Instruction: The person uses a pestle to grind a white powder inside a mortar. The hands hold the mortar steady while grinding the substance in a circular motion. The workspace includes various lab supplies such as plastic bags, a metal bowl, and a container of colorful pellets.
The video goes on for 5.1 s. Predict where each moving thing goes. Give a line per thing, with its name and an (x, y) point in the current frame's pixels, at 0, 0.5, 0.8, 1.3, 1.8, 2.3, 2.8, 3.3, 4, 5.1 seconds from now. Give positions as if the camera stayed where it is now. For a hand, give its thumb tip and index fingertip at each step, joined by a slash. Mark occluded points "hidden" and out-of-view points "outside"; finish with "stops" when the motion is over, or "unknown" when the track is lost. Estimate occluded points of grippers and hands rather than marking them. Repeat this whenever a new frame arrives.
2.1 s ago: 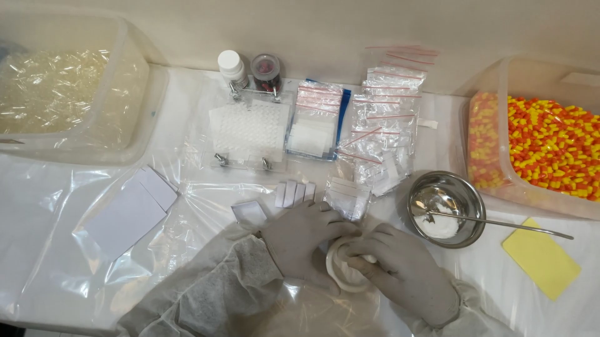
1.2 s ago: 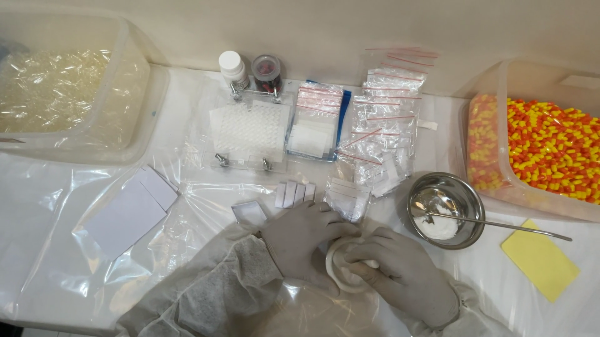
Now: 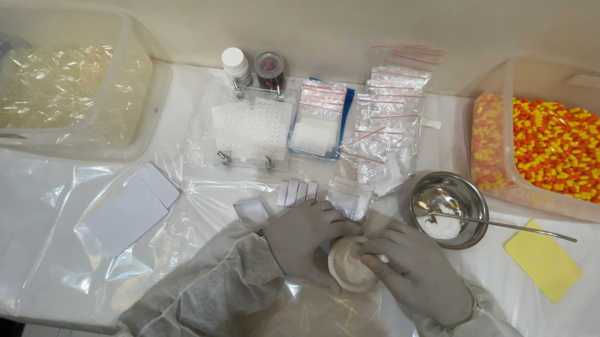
white pestle: (377, 258) (373, 259) (380, 256) (385, 255) (383, 259) (378, 266) (374, 269) (366, 274) (365, 276) (365, 271)
right hand: (363, 257)/(360, 259) (360, 261)/(351, 249) (369, 258)/(363, 254) (371, 256)/(370, 256) (371, 260)/(374, 265) (366, 267)/(371, 274) (360, 269)/(368, 279) (353, 276)/(362, 282) (350, 278)/(358, 285) (348, 273)/(349, 276)

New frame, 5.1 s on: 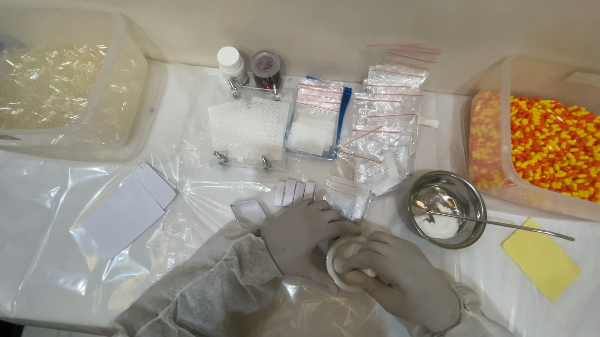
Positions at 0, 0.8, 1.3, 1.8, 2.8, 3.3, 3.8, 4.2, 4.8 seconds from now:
white pestle: (363, 271) (371, 265) (372, 265) (365, 272) (364, 273) (367, 272) (366, 273) (377, 269) (371, 264)
right hand: (346, 274)/(347, 276) (357, 264)/(372, 272) (358, 264)/(363, 269) (350, 274)/(364, 281) (349, 274)/(359, 281) (353, 273)/(365, 281) (352, 273)/(364, 284) (365, 267)/(362, 269) (359, 264)/(352, 258)

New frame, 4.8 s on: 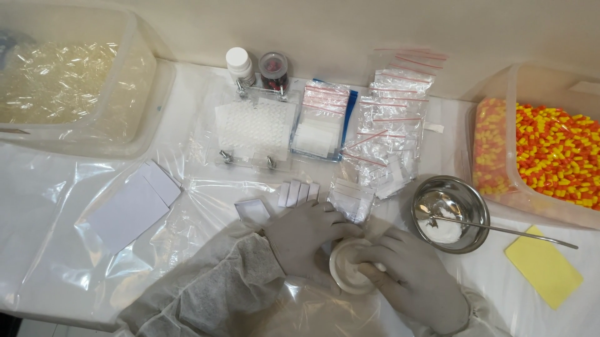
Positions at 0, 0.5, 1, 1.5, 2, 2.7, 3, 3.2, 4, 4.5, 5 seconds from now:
white pestle: (373, 266) (367, 268) (364, 276) (376, 271) (365, 271) (366, 270) (367, 269) (369, 268) (369, 269) (377, 264) (373, 270)
right hand: (362, 265)/(354, 260) (353, 269)/(352, 271) (346, 276)/(369, 287) (363, 270)/(359, 270) (351, 272)/(352, 276) (353, 271)/(353, 274) (356, 269)/(348, 266) (356, 269)/(347, 264) (357, 270)/(353, 271) (366, 266)/(363, 268) (359, 271)/(368, 281)

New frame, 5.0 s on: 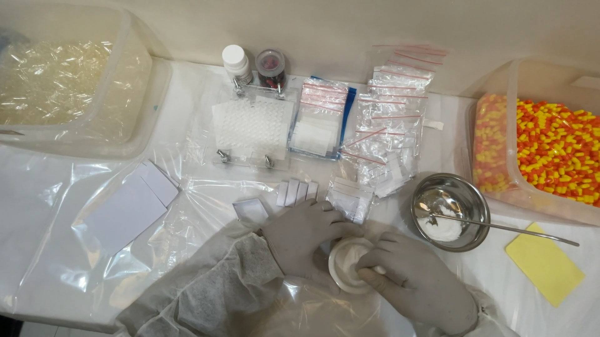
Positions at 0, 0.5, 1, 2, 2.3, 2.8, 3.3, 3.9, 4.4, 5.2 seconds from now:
left hand: (340, 295)/(362, 236) (341, 296)/(363, 236) (340, 300)/(365, 238) (345, 302)/(365, 239) (335, 305)/(350, 243) unknown
right hand: (359, 271)/(368, 280) (350, 280)/(357, 286) (359, 260)/(366, 267) (356, 267)/(373, 279) (366, 268)/(364, 267) (363, 269)/(369, 273) (362, 267)/(369, 269) (359, 272)/(365, 277) (359, 271)/(371, 279) (360, 269)/(373, 275)

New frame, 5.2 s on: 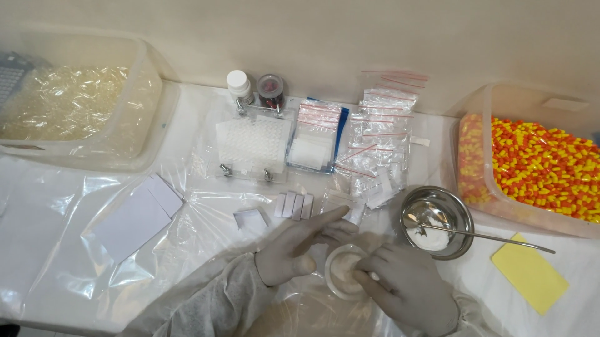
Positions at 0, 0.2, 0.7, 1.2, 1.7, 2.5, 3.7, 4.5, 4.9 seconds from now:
white pestle: (368, 274) (357, 282) (367, 275) (370, 272) (371, 269) (361, 277) (370, 267) (360, 281) (364, 269)
left hand: (308, 262)/(345, 208) (327, 280)/(349, 217) (343, 305)/(357, 244) (343, 310)/(352, 245) (343, 311)/(352, 246) (347, 311)/(358, 244) (350, 308)/(364, 247) (350, 311)/(360, 248) (350, 308)/(358, 248)
right hand: (352, 275)/(364, 281) (349, 283)/(352, 281) (354, 274)/(363, 278) (354, 274)/(354, 271) (355, 272)/(351, 266) (349, 279)/(352, 278) (355, 268)/(370, 275) (348, 279)/(358, 280) (351, 271)/(350, 268)

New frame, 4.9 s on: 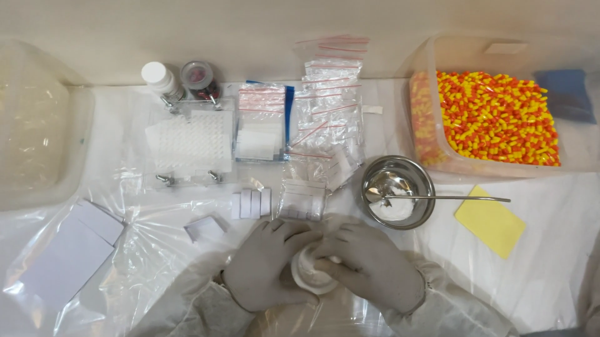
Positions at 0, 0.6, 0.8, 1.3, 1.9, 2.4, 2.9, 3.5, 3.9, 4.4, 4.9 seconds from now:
white pestle: (329, 259) (324, 270) (339, 257) (334, 261) (339, 266) (333, 261) (326, 270) (327, 271) (337, 270) (333, 273) (336, 256)
right hand: (315, 265)/(316, 261) (311, 273)/(310, 267) (326, 264)/(318, 257) (318, 269)/(316, 262) (326, 268)/(329, 269) (320, 268)/(312, 260) (316, 274)/(308, 268) (314, 276)/(314, 274) (320, 278)/(320, 275) (320, 280)/(324, 280) (324, 262)/(320, 254)

